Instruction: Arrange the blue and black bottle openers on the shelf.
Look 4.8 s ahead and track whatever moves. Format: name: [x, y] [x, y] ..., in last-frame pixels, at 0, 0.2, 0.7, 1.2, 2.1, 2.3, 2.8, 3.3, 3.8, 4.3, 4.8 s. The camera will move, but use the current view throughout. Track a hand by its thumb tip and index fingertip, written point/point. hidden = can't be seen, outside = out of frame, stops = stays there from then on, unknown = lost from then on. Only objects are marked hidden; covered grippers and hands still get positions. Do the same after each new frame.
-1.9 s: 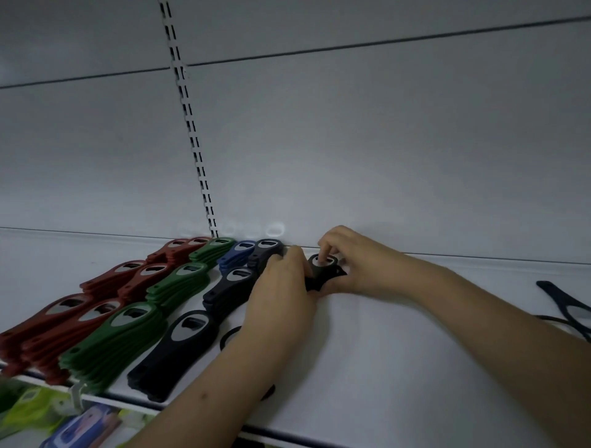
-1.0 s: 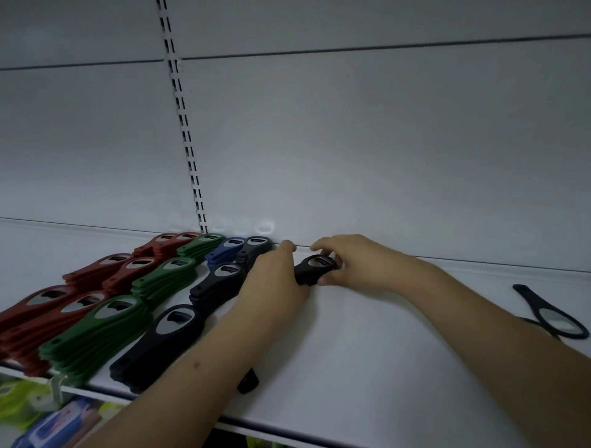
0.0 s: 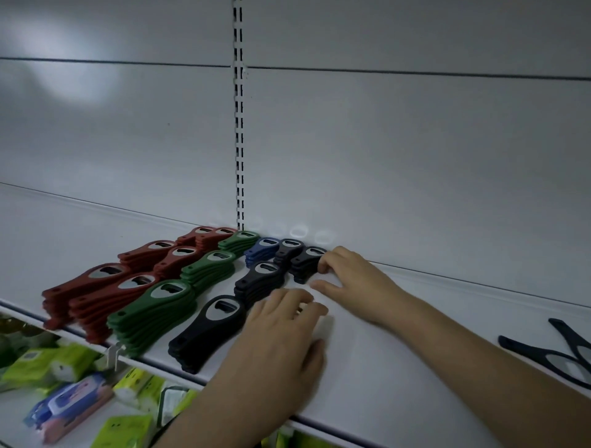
black bottle opener: [280, 328] [285, 328] [307, 320] [304, 308] [304, 308] [304, 308] [304, 308] [304, 308] [296, 293] [283, 301] [283, 301]
black bottle opener: [549, 359] [549, 359] [549, 359] [571, 367] [516, 333] [515, 334] [361, 286] [305, 298] [296, 290] [284, 298] [284, 298]
black bottle opener: [574, 341] [574, 341] [574, 341] outside [528, 332] [529, 333] [366, 283] [305, 295] [296, 287] [284, 295] [284, 295]
left hand: [325, 347]/[332, 322] [316, 325]/[300, 304] [303, 319]/[295, 317] [546, 359]/[506, 319] [512, 338]/[500, 315] [507, 330]/[500, 319] [353, 296]/[351, 284] [294, 306]/[294, 296] [279, 293]/[287, 297] [289, 240]/[281, 232] [290, 249]/[290, 240]
right hand: [310, 281]/[319, 273] [319, 280]/[322, 275] [345, 269]/[345, 266] [577, 341]/outside [539, 334]/[530, 330] [537, 333]/[530, 331] [373, 284]/[378, 290] [326, 276]/[326, 283] [317, 275]/[306, 284] [338, 263]/[337, 267] [330, 244]/[330, 247]

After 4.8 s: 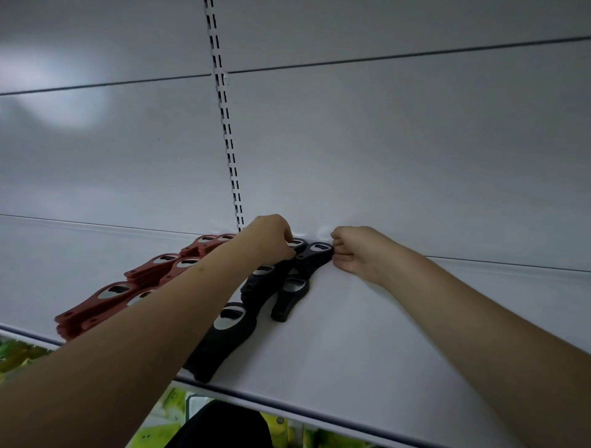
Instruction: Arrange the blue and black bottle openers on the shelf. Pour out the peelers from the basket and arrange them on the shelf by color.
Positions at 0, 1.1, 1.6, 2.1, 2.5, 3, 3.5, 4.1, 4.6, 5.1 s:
left hand: [291, 248]/[290, 239] outside outside outside outside outside outside outside outside outside
right hand: [331, 239]/[331, 242] outside outside outside outside outside outside outside outside outside

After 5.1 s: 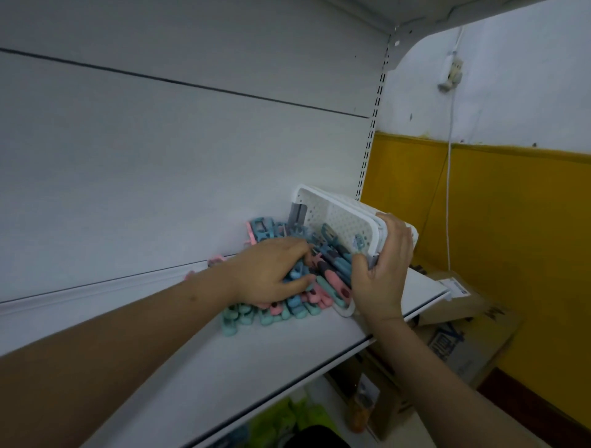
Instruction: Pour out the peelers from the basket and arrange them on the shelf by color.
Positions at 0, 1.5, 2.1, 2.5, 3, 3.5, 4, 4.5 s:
white plastic basket: [349, 242] [345, 238] [344, 246] [340, 247] [377, 242] [375, 241] [308, 234] [308, 234]
pile of pink, mint and blue peelers: [286, 277] [264, 274] [231, 279] [205, 282] [192, 297] [192, 297] [216, 298] [194, 302]
left hand: [314, 276]/[306, 263] [359, 278]/[351, 274] [325, 277]/[306, 286] [306, 284]/[298, 285] [385, 277]/[360, 229] [385, 269]/[374, 222] [161, 253]/[136, 257] [175, 315]/[140, 324]
right hand: [359, 254]/[372, 218] [366, 254]/[377, 217] [367, 253]/[377, 218] [369, 244]/[380, 213] [434, 220]/[442, 219] [442, 223]/[469, 220] [248, 255]/[275, 252] [207, 263]/[247, 248]

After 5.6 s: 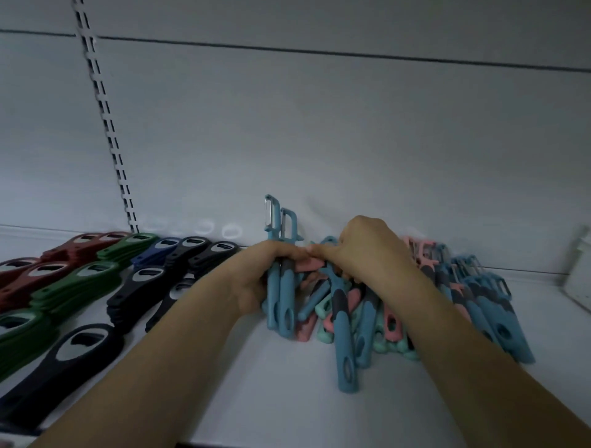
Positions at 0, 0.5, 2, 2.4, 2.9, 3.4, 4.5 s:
pile of pink, mint and blue peelers: [406, 300] [406, 300] [406, 300] [406, 300] [435, 310] [501, 359] [501, 359]
bunch of blue peelers: [281, 272] [269, 283] [293, 270] [275, 221] [264, 271] [275, 281] [239, 294]
blue peeler with gray grip: [316, 297] [316, 297] [316, 297] [316, 297] [316, 297] [316, 297] [370, 304]
blue peeler with gray grip: [367, 319] [367, 319] [367, 319] [367, 319] [367, 319] [367, 319] [381, 330]
pink peeler with gray grip: [309, 264] [314, 276] [329, 272] [304, 275] [332, 308] [379, 325] [379, 325]
left hand: [309, 260]/[323, 265] [293, 276]/[303, 272] [330, 245]/[319, 258] [299, 229]/[290, 217] [284, 264]/[273, 269] [289, 296]/[264, 290] [360, 304]/[334, 318]
right hand: [302, 246]/[345, 260] [327, 268]/[365, 272] [367, 189]/[371, 195] [316, 251]/[297, 246] [342, 273]/[322, 293] [334, 273]/[324, 296] [374, 291]/[392, 291]

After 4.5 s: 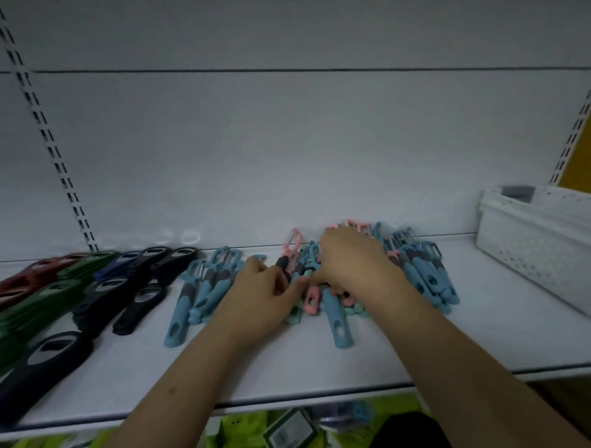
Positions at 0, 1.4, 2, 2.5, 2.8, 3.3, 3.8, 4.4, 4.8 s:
blue peeler with gray grip: [299, 270] [267, 244] [268, 227] [272, 231] [262, 228] [239, 244] [240, 237] [233, 235] [230, 235]
blue peeler with gray grip: [331, 300] [324, 274] [333, 259] [317, 252] [312, 250] [301, 263] [309, 226] stops
mint peeler with gray grip: hidden [290, 261] [291, 255] [292, 259] [287, 252] [275, 261] [268, 270] [270, 234] [273, 227]
left hand: [304, 278]/[286, 295] [285, 257]/[293, 259] [268, 254]/[284, 257] [276, 251]/[282, 270] [269, 240]/[283, 262] [262, 235]/[264, 247] [266, 235]/[270, 243] [265, 235]/[266, 241] [270, 233]/[267, 244]
right hand: [318, 267]/[329, 263] [290, 251]/[322, 262] [308, 228]/[326, 249] [298, 234]/[299, 247] [292, 223]/[297, 238] [269, 221]/[290, 255] [272, 191]/[274, 215] [283, 201]/[293, 222] [287, 198]/[294, 221]

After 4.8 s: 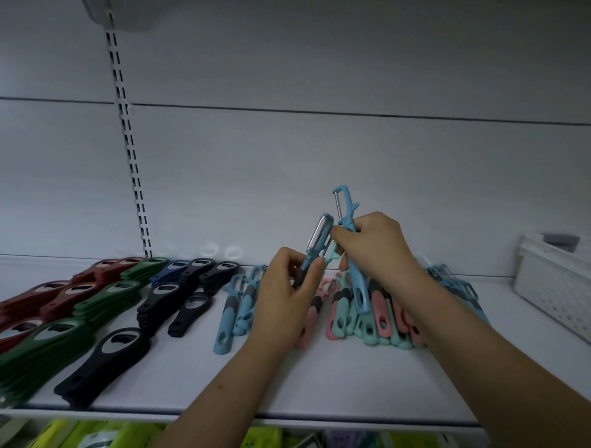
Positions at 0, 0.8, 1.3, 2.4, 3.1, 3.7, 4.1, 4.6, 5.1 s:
bunch of blue peelers: [238, 304] [238, 304] [238, 304] [238, 304] [239, 325] [252, 307] [253, 302] stops
blue peeler with gray grip: [308, 259] [308, 263] [311, 257] [292, 293] [251, 292] hidden hidden hidden hidden
blue peeler with gray grip: [352, 251] [355, 263] [353, 262] [367, 270] [264, 291] hidden hidden hidden hidden
mint peeler with gray grip: [331, 254] [311, 281] [312, 289] [312, 307] [312, 307] hidden hidden hidden hidden
left hand: [318, 258]/[314, 268] [301, 255]/[311, 259] [311, 258]/[322, 269] [296, 266]/[300, 266] [255, 295]/[253, 287] [286, 340]/[280, 295] [280, 328]/[272, 285] [282, 337]/[265, 282] [267, 329]/[263, 286]
right hand: [334, 226]/[339, 249] [338, 228]/[327, 247] [330, 238]/[331, 243] [344, 254]/[353, 268] [267, 269]/[279, 281] [292, 302]/[288, 314] [281, 293]/[270, 297] [267, 306]/[260, 279] [265, 301]/[262, 274]

